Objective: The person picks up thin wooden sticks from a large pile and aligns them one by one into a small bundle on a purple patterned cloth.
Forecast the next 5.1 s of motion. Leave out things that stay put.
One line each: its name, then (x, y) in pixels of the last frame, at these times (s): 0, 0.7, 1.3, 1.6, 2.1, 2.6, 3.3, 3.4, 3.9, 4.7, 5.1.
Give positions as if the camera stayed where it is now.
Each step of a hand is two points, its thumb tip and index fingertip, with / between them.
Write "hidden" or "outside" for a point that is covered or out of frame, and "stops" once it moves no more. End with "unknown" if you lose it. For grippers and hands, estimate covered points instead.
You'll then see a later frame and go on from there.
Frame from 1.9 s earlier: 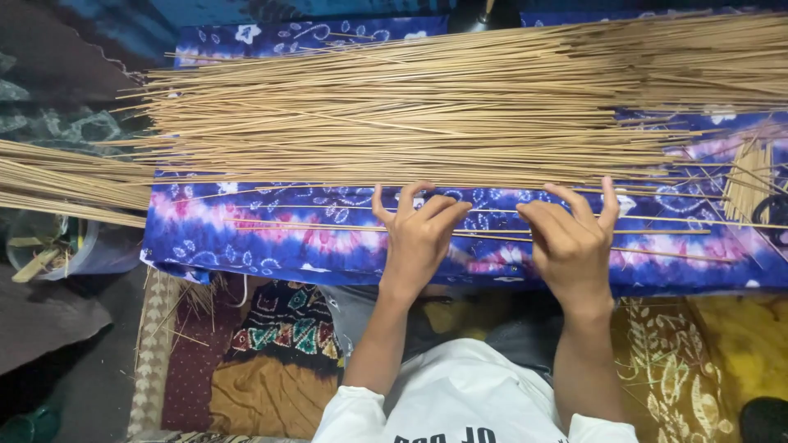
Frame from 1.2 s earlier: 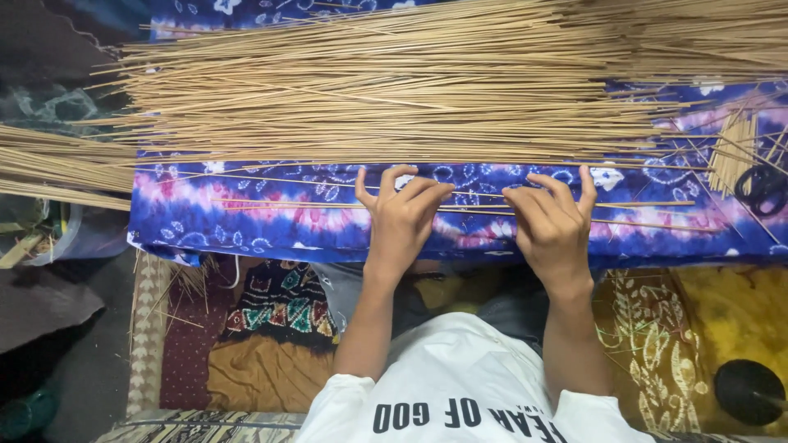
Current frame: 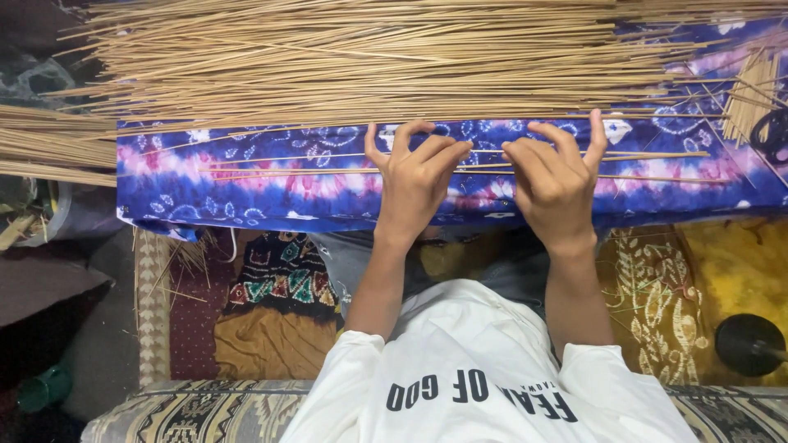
thin wooden stick: (448, 151) (449, 155) (448, 152) (448, 151) (447, 151) (450, 151) (440, 154) (437, 150) (427, 147) (435, 149) (429, 134)
left hand: (465, 153)/(471, 150) (477, 156)/(483, 155) (470, 150)/(475, 150) (470, 151)/(474, 151) (468, 150)/(473, 151) (479, 151)/(480, 153) (462, 146)/(466, 157) (458, 150)/(453, 153) (437, 148)/(437, 150) (455, 150)/(458, 150) (373, 141)/(338, 128)
right hand: (505, 148)/(504, 146) (496, 154)/(497, 150) (508, 148)/(508, 148) (515, 146)/(519, 143) (515, 144)/(520, 142) (501, 154)/(500, 150) (495, 148)/(491, 152) (516, 144)/(501, 150) (506, 137)/(499, 139) (473, 149)/(474, 145) (506, 134)/(504, 133)

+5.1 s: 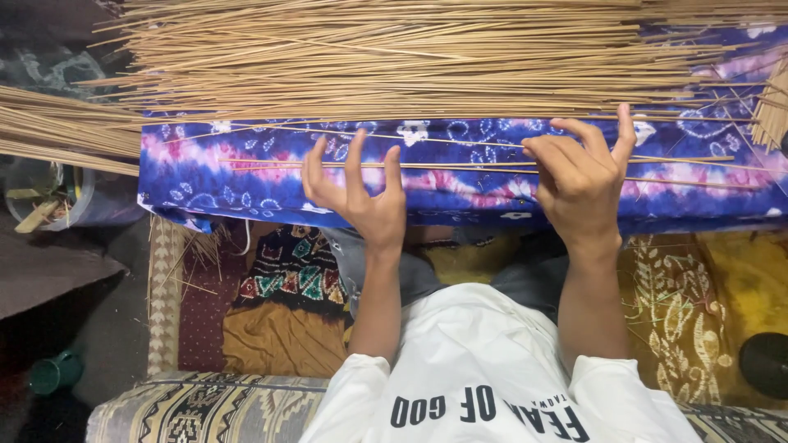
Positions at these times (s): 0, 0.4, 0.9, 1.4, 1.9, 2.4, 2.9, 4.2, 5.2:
thin wooden stick: (449, 141) (448, 153) (453, 158) (451, 154) (458, 151) (456, 152) (451, 152) stops
left hand: (395, 145)/(362, 132) (439, 147)/(450, 140) (443, 152)/(459, 155) (431, 154)/(444, 150) (425, 152)/(437, 147) (421, 151)/(432, 146) (398, 156)/(409, 150) (383, 161)/(394, 151) (379, 156)/(395, 151)
right hand: (526, 144)/(524, 143) (523, 147)/(519, 147) (509, 159)/(512, 142) (539, 148)/(532, 144) (537, 145)/(529, 143) (528, 146)/(518, 142) (544, 145)/(533, 142) (544, 148)/(536, 147) (584, 152)/(568, 148)

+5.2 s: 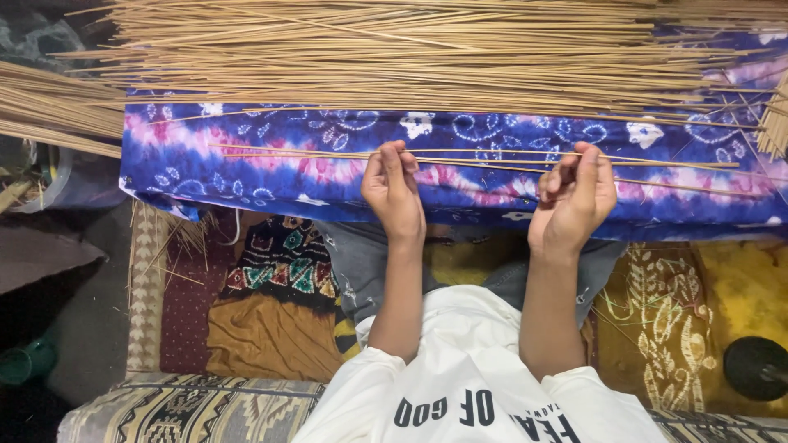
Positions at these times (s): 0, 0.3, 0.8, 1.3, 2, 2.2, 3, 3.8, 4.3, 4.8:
thin wooden stick: (456, 150) (454, 157) (454, 154) (457, 158) (448, 155) (451, 156) (444, 159) (437, 169) (431, 171) (437, 158)
left hand: (385, 148)/(402, 144) (413, 153)/(428, 150) (421, 147)/(436, 147) (443, 151)/(455, 151) (438, 150)/(449, 147) (452, 151)/(461, 149) (459, 157)/(462, 152) (492, 167)/(493, 163) (501, 170)/(503, 165) (461, 157)/(464, 153)
right hand: (596, 153)/(579, 148) (581, 159)/(565, 153) (569, 155)/(555, 150) (551, 159)/(536, 157) (561, 156)/(544, 154) (551, 156)/(536, 155) (560, 163)/(550, 158) (528, 167)/(518, 166) (527, 173)/(520, 164) (577, 165)/(565, 160)

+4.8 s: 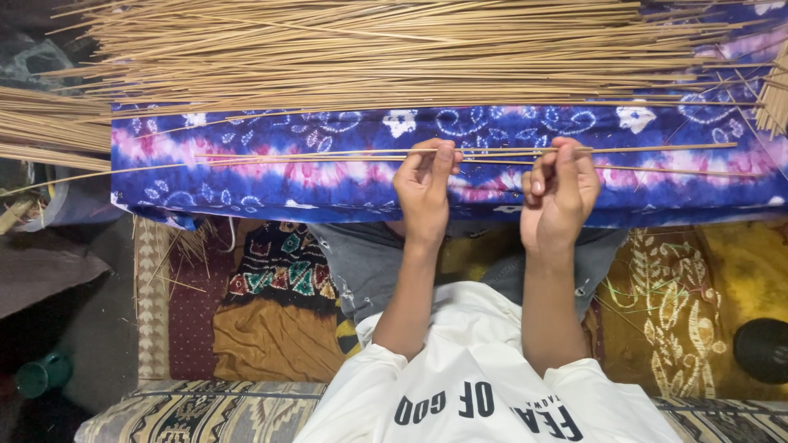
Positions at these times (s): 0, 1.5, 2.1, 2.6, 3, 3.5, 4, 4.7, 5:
thin wooden stick: (425, 150) (459, 153) (465, 147) (469, 156) (470, 158) (471, 158) (478, 153) hidden hidden
left hand: (448, 147)/(452, 143) (446, 150)/(451, 148) (363, 146)/(337, 132) (378, 153)/(375, 149) (386, 159)/(382, 158) (386, 163)/(380, 157) (410, 134)/(409, 133) (440, 40)/(440, 37) (435, 39)/(438, 41)
right hand: (568, 149)/(556, 144) (540, 144)/(534, 141) (591, 134)/(702, 157) (562, 159)/(557, 158) (551, 162)/(548, 155) (552, 163)/(554, 149) (529, 144)/(535, 136) (494, 37)/(487, 29) (488, 36)/(484, 33)

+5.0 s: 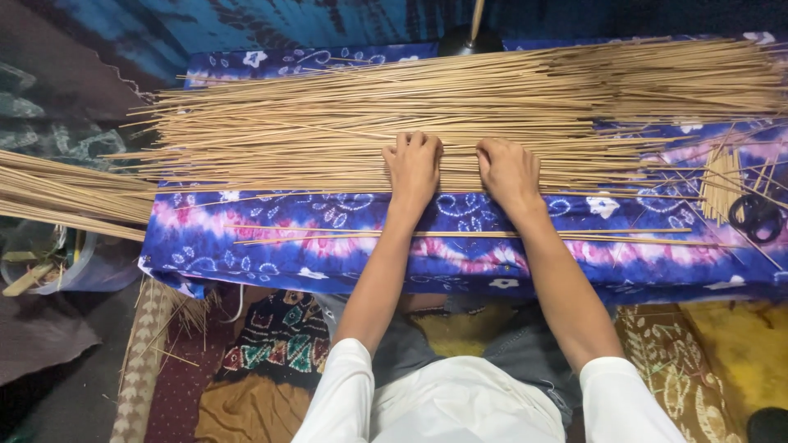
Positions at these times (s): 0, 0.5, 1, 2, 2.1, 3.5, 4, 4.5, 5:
thin wooden stick: hidden hidden hidden (460, 227) (468, 229) (425, 237) stops
left hand: (437, 153)/(439, 154) (438, 157)/(441, 154) (442, 144)/(450, 140) (421, 241)/(440, 228) (423, 240)/(440, 229) (453, 233)/(461, 232) (445, 231)/(450, 230) (464, 233)/(470, 231) (472, 235)/(476, 232)
right hand: (480, 152)/(476, 150) (477, 155)/(475, 155) (491, 142)/(491, 145) (540, 226)/(527, 223) (541, 229)/(527, 226) (529, 233)/(521, 231) (531, 232)/(523, 228) (517, 233)/(511, 230) (505, 242)/(503, 236)

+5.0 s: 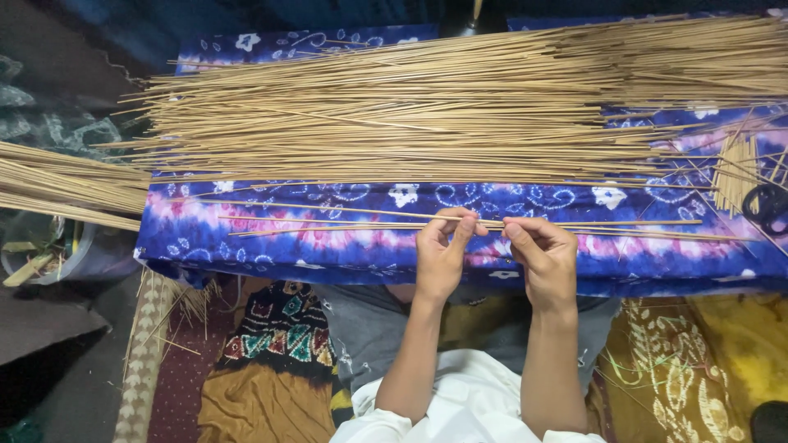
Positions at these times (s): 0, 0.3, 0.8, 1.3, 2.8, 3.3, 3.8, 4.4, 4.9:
thin wooden stick: (425, 217) (426, 216) (431, 220) (432, 226) (445, 214) (455, 218) (464, 212) (473, 210) (461, 218)
left hand: (473, 216)/(478, 213) (483, 219)/(487, 217) (493, 224)/(496, 220) (486, 225)/(489, 223) (439, 216)/(442, 212) (469, 218)/(470, 214) (438, 212)/(442, 207) (434, 213)/(441, 209) (435, 217)/(444, 216)
right hand: (508, 224)/(506, 218) (506, 221)/(504, 217) (507, 223)/(506, 220) (496, 226)/(493, 219) (536, 215)/(530, 208) (503, 220)/(498, 213) (530, 212)/(523, 205) (539, 211)/(532, 205) (520, 216)/(514, 211)

